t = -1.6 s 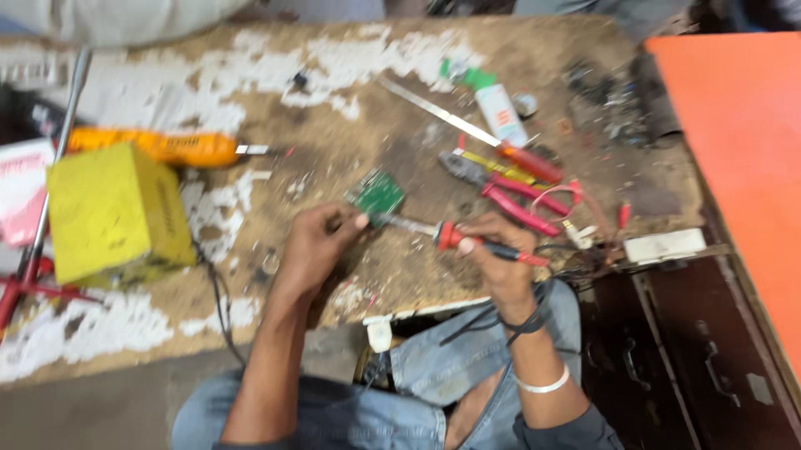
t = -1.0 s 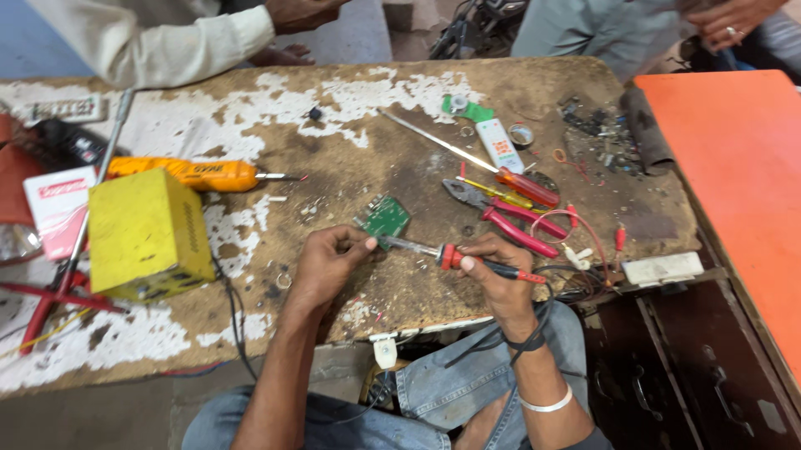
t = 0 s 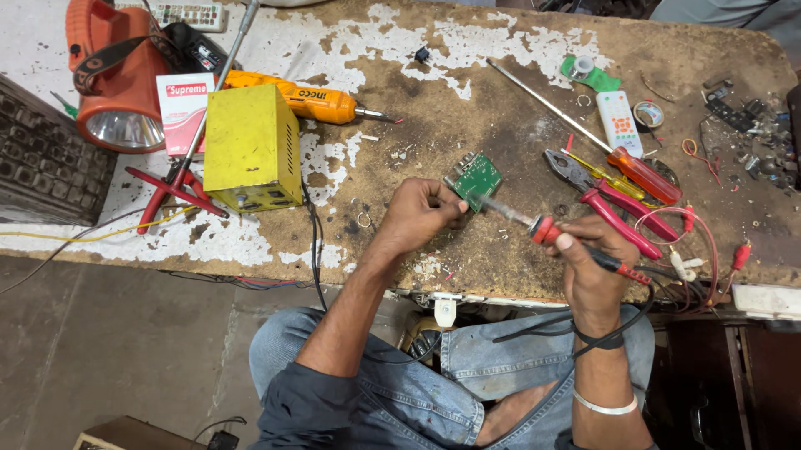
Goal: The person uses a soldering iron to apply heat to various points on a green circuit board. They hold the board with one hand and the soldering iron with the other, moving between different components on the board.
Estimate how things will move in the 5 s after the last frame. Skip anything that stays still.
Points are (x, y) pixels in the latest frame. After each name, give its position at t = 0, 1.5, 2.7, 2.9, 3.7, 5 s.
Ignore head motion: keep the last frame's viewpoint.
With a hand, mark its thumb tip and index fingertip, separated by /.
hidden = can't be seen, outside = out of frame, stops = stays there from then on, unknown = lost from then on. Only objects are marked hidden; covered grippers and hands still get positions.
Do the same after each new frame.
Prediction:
left hand: (463, 205)/(458, 208) (457, 193)/(459, 187) (459, 200)/(461, 191) (459, 201)/(460, 192) (455, 196)/(459, 186) (456, 204)/(457, 194)
right hand: (564, 237)/(566, 229) (573, 241)/(574, 233) (558, 247)/(562, 240) (554, 247)/(560, 241) (554, 248)/(562, 240) (547, 249)/(557, 242)

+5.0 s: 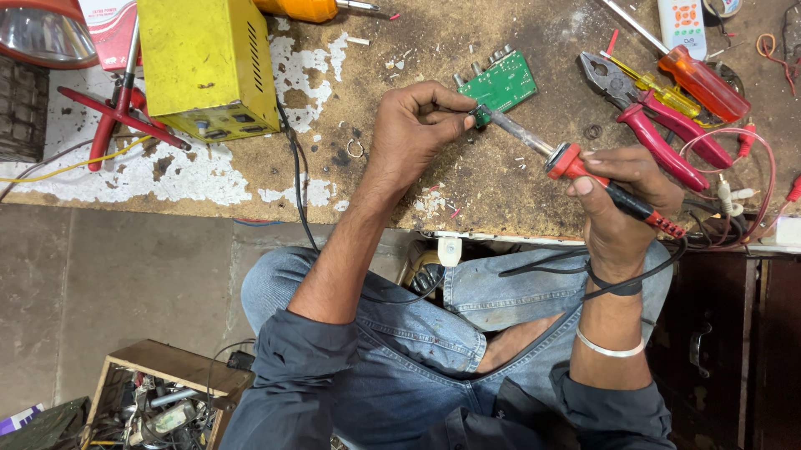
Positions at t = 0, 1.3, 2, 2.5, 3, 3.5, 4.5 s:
green circuit board: (499, 86) (492, 94) (492, 103) (489, 109) stops
red and black soldering iron: (571, 165) (587, 157) (575, 157) stops
left hand: (468, 119)/(469, 106) (473, 136)/(453, 66) (463, 136)/(466, 67) (456, 144)/(469, 70) (457, 144)/(470, 67) (462, 143)/(470, 69) (464, 142)/(470, 72)
right hand: (580, 178)/(592, 168) (598, 170)/(608, 162) (583, 169)/(594, 162) (578, 171)/(589, 163) (576, 173)/(586, 164) (571, 174)/(586, 162) (583, 171)/(591, 164)

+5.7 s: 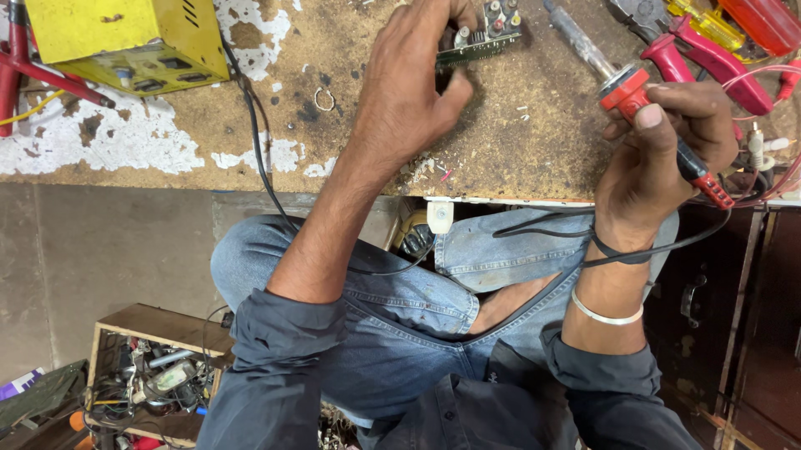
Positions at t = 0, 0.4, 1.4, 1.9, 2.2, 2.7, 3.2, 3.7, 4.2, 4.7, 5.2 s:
green circuit board: (479, 37) (481, 52) (496, 89) (496, 67) (506, 65) (490, 56) (480, 52) (478, 51) (479, 57) (482, 36) (496, 30)
red and black soldering iron: (630, 98) (631, 96) (645, 107) (643, 100) (638, 96) (636, 98) (614, 104) (610, 106) (608, 106) (616, 103) (615, 102)
left hand: (463, 69)/(465, 35) (488, 57)/(474, 28) (513, 92)/(530, 22) (521, 84)/(509, 4) (539, 114)/outside (502, 123)/outside (495, 115)/outside (484, 104)/outside (494, 126)/outside (467, 87)/outside (479, 63)/outside
right hand: (652, 108)/(655, 104) (656, 113)/(658, 101) (650, 123)/(661, 112) (656, 113)/(662, 101) (656, 110)/(660, 99) (660, 111)/(665, 101) (632, 116)/(640, 107) stops

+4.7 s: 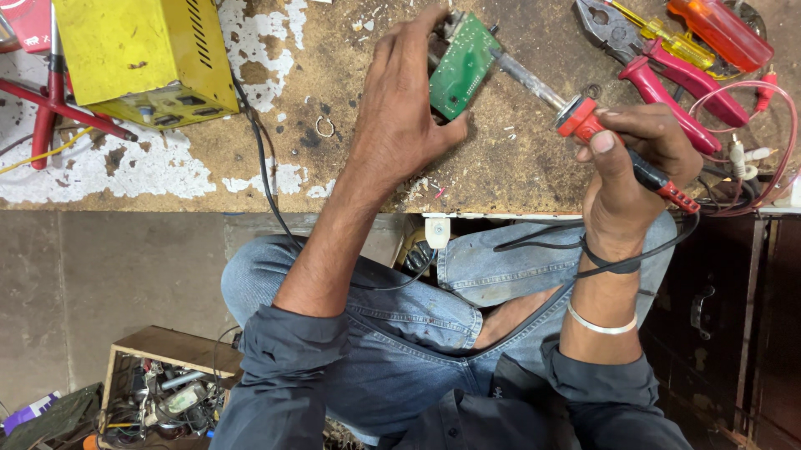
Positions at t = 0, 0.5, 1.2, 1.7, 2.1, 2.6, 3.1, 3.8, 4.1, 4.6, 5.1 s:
red and black soldering iron: (583, 121) (582, 120) (573, 126) (588, 121) (585, 125) (574, 129) (570, 131) (572, 129) (570, 131) (574, 123) (572, 123)
left hand: (453, 111)/(432, 10) (461, 90)/(445, 21) (446, 74)/(443, 25) (447, 79)/(444, 31) (447, 78)/(443, 30) (447, 76)/(444, 29) (447, 88)/(440, 72) (448, 81)/(445, 67) (450, 70)/(451, 62) (475, 92)/(453, 59) (487, 112)/(458, 51)

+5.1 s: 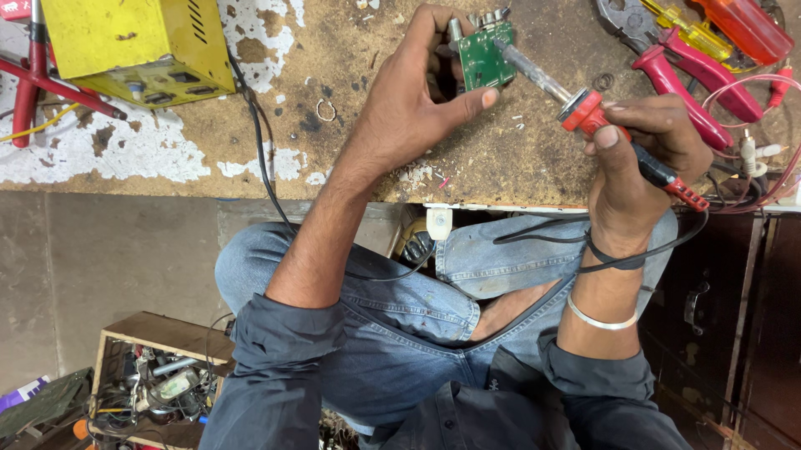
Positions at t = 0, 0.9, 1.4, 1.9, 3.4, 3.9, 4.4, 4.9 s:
green circuit board: (486, 56) (476, 61) (482, 50) (463, 74) stops
red and black soldering iron: (587, 114) (613, 117) (614, 119) (581, 127) (571, 130) (577, 127) (583, 121) (591, 117)
left hand: (497, 100)/(469, 33) (462, 79)/(451, 67) (468, 82)/(470, 37) (463, 75)/(449, 64) (466, 82)/(449, 50) (469, 82)/(452, 44) (469, 86)/(453, 55) (470, 84)/(456, 62)
right hand: (605, 130)/(612, 121) (642, 129)/(641, 125) (647, 136)/(640, 132) (604, 145)/(610, 126) (579, 151)/(598, 133) (593, 148)/(605, 136) (606, 134)/(611, 127) (617, 124)/(617, 125)

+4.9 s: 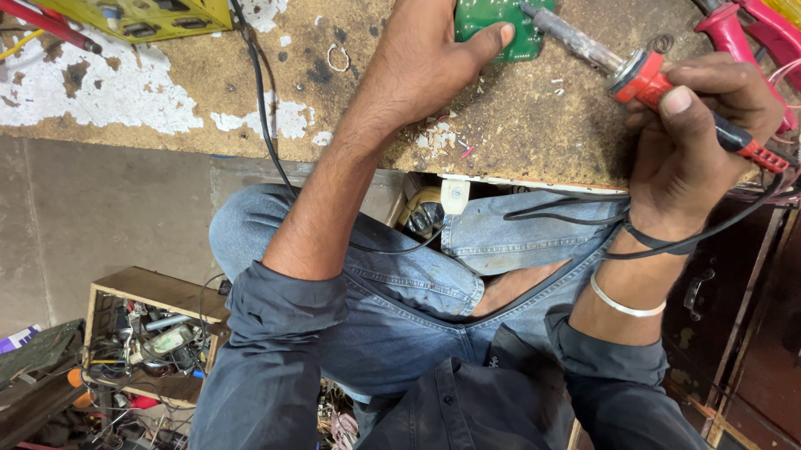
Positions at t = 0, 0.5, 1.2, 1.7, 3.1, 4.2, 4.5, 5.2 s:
red and black soldering iron: (645, 81) (636, 87) (621, 89) (619, 93) (619, 93) (631, 93) (623, 92) (624, 92)
left hand: (505, 34)/(490, 5) (505, 32)/(488, 15) (504, 36)/(484, 19) (505, 33)/(484, 17) (505, 39)/(484, 14) (504, 38)/(482, 11) (499, 40)/(482, 19) (501, 35)/outside
right hand: (675, 91)/(673, 92) (660, 111)/(671, 98) (638, 111)/(653, 97) (633, 113)/(648, 99) (637, 118)/(649, 102) (643, 109)/(661, 104) (638, 116)/(653, 105) (641, 112)/(654, 98)

